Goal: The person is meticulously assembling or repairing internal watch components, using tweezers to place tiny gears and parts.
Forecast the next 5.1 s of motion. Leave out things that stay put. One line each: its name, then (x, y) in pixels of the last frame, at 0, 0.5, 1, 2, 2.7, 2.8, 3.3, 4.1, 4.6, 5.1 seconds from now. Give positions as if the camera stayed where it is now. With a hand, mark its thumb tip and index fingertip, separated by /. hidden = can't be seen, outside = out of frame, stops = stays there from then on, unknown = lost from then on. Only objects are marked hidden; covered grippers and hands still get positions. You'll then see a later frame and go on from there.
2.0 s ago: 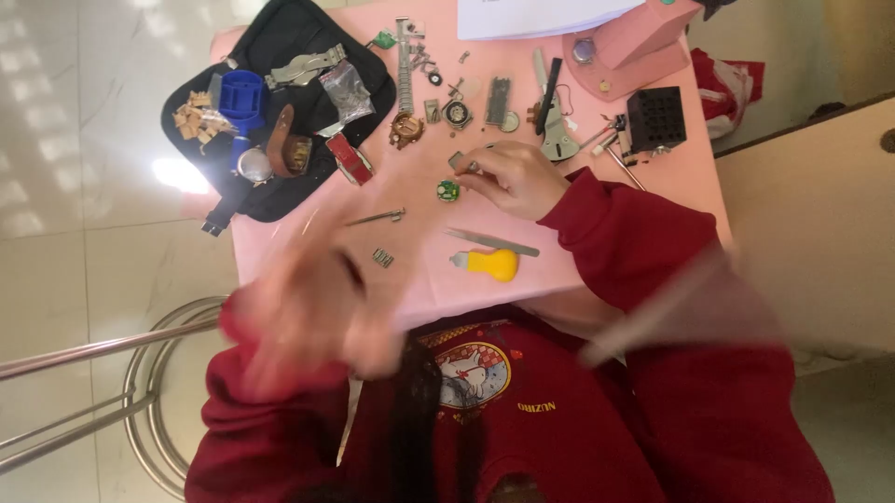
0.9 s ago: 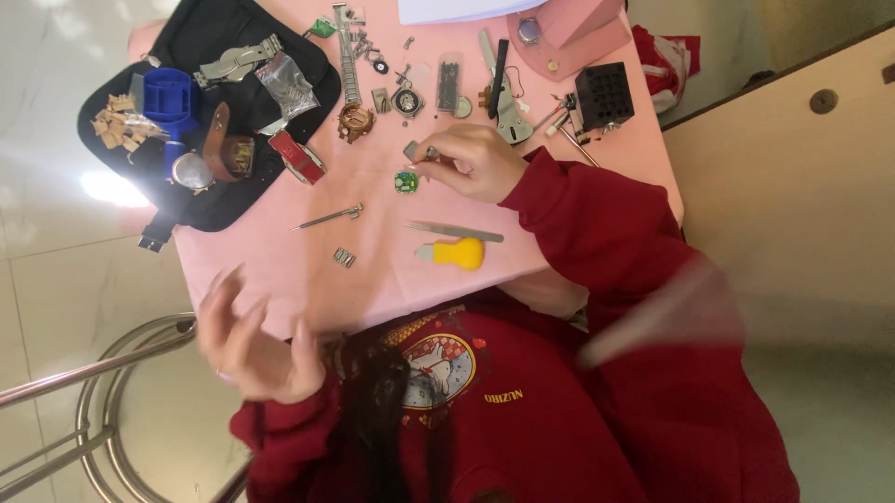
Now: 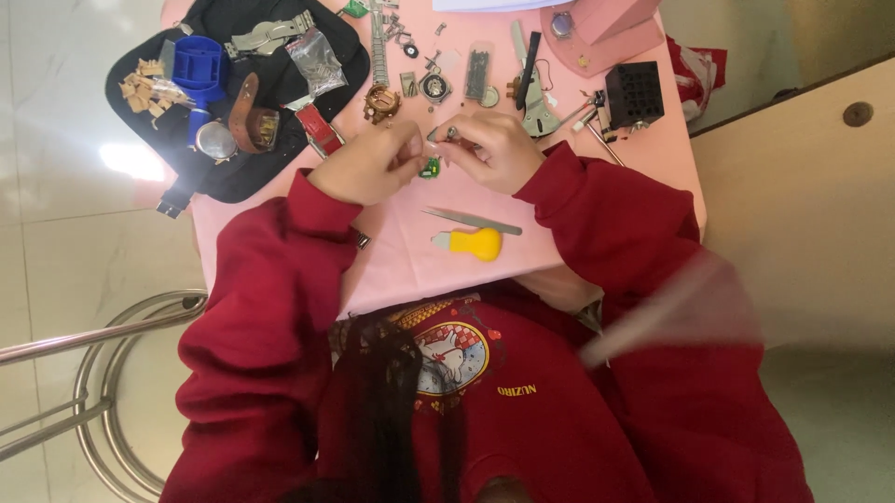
right hand: (439, 144)/(437, 143) (435, 146)/(432, 139) (434, 148)/(433, 143) (437, 145)/(440, 141) (431, 141)/(430, 136) (431, 142)/(430, 138) (437, 135)/(420, 101) (432, 144)/(414, 117) stops

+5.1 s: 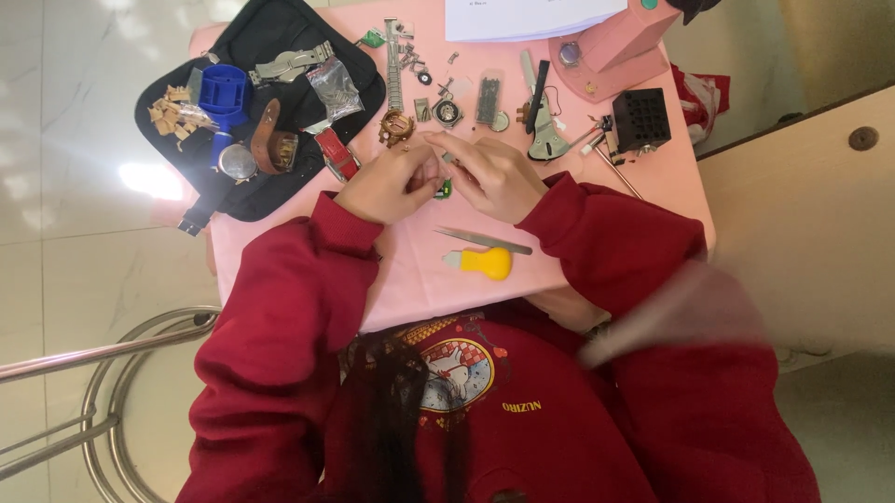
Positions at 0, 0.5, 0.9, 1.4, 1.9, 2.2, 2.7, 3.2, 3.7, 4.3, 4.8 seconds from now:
small precision screwdriver: hidden hidden hidden hidden hidden hidden hidden hidden (472, 129) (468, 143) (473, 151)
right hand: (452, 162)/(430, 138) (450, 166)/(426, 142) (442, 169)/(429, 144) (451, 161)/(431, 137) (453, 164)/(430, 139) (449, 164)/(426, 139) (444, 164)/(434, 142) (445, 161)/(431, 141) (470, 131)/(462, 110) (462, 142)/(450, 130) (467, 153)/(447, 142)

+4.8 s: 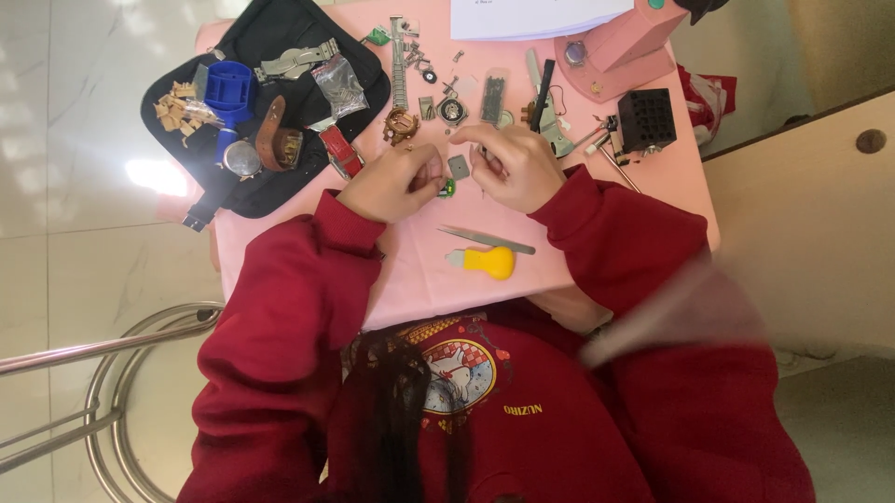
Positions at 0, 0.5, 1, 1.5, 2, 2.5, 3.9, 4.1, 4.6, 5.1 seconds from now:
metal tweezers: (489, 239) (489, 239) (489, 239) (489, 239) (489, 239) (471, 214) (470, 161) stops
small precision screwdriver: (480, 149) (472, 158) (470, 158) (472, 193) (473, 224) (503, 228) stops
right hand: (473, 152)/(453, 140) (468, 167)/(445, 143) (468, 165)/(448, 140) (457, 216)/(463, 207) (470, 240)/(465, 222) (471, 222)/(450, 206) (461, 167)/(457, 154) (461, 166)/(459, 154) (467, 159)/(471, 155) (469, 156)/(471, 152)

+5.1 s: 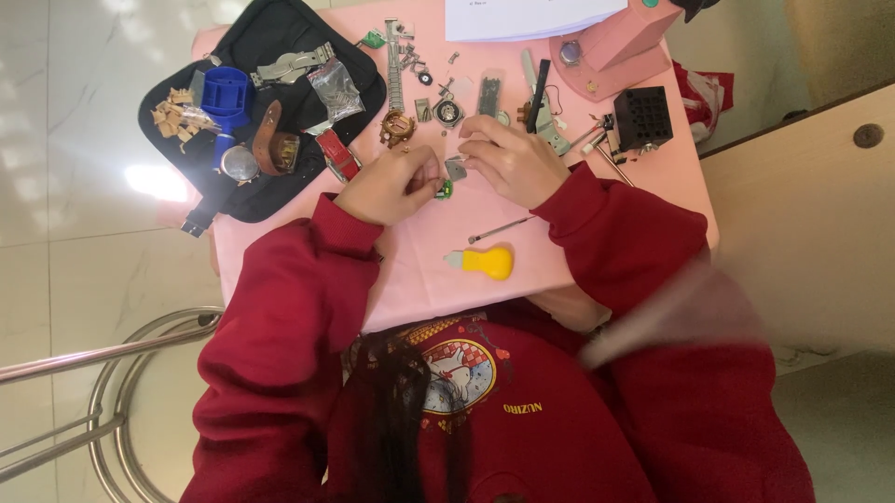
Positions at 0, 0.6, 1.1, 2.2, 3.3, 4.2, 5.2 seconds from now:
metal tweezers: (466, 158) (468, 158) (468, 156) (467, 157) (464, 158) (467, 174) (466, 180)
left hand: (435, 188)/(430, 181) (435, 188)/(429, 181) (435, 188)/(430, 181) (434, 186)/(429, 180) (437, 154)/(447, 158) (430, 151)/(439, 144) (440, 187)/(444, 172)
right hand: (465, 158)/(467, 153) (466, 158)/(474, 157) (462, 158)/(477, 162) (459, 156)/(472, 158) (460, 154)/(466, 154) (461, 174)/(470, 172) (463, 183)/(474, 181)

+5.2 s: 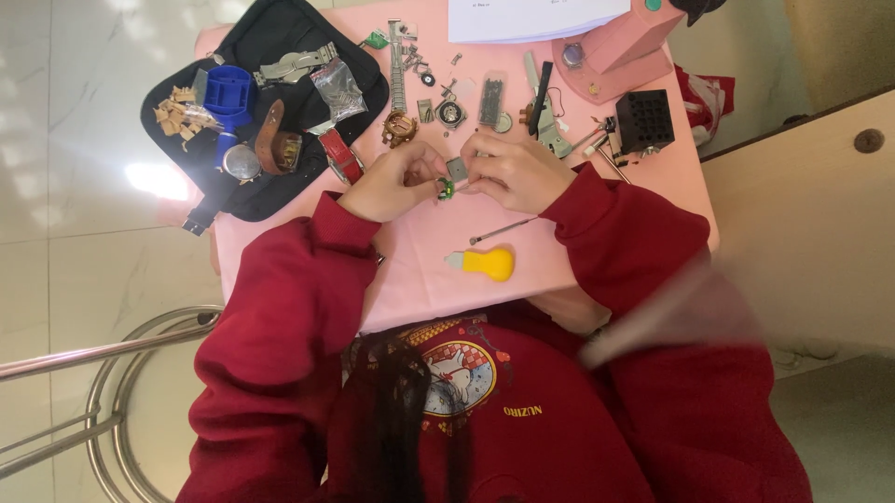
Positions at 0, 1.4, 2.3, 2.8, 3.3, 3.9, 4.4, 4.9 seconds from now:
metal tweezers: (468, 180) (468, 180) (463, 213) (473, 221) stops
small precision screwdriver: (501, 229) (501, 229) (501, 229) (501, 229) (493, 237) (475, 159) (472, 164) (469, 167)
right hand: (465, 184)/(476, 182) (461, 185)/(476, 182) (448, 225)/(453, 219) (477, 246)/(473, 230) (493, 250)/(485, 243) (462, 177)/(455, 167) (460, 168)/(454, 169) (459, 174)/(453, 175)

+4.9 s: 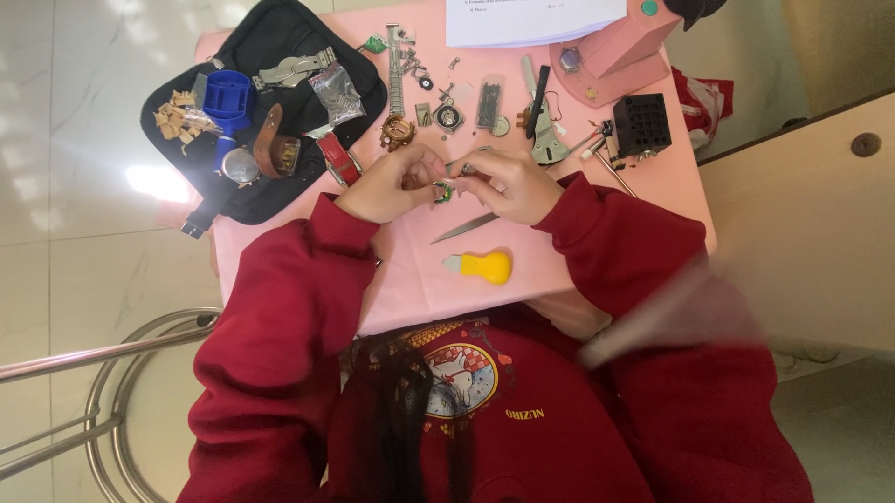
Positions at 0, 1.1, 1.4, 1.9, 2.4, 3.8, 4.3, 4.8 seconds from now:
right hand: (457, 177)/(450, 178) (443, 183)/(452, 179) stops

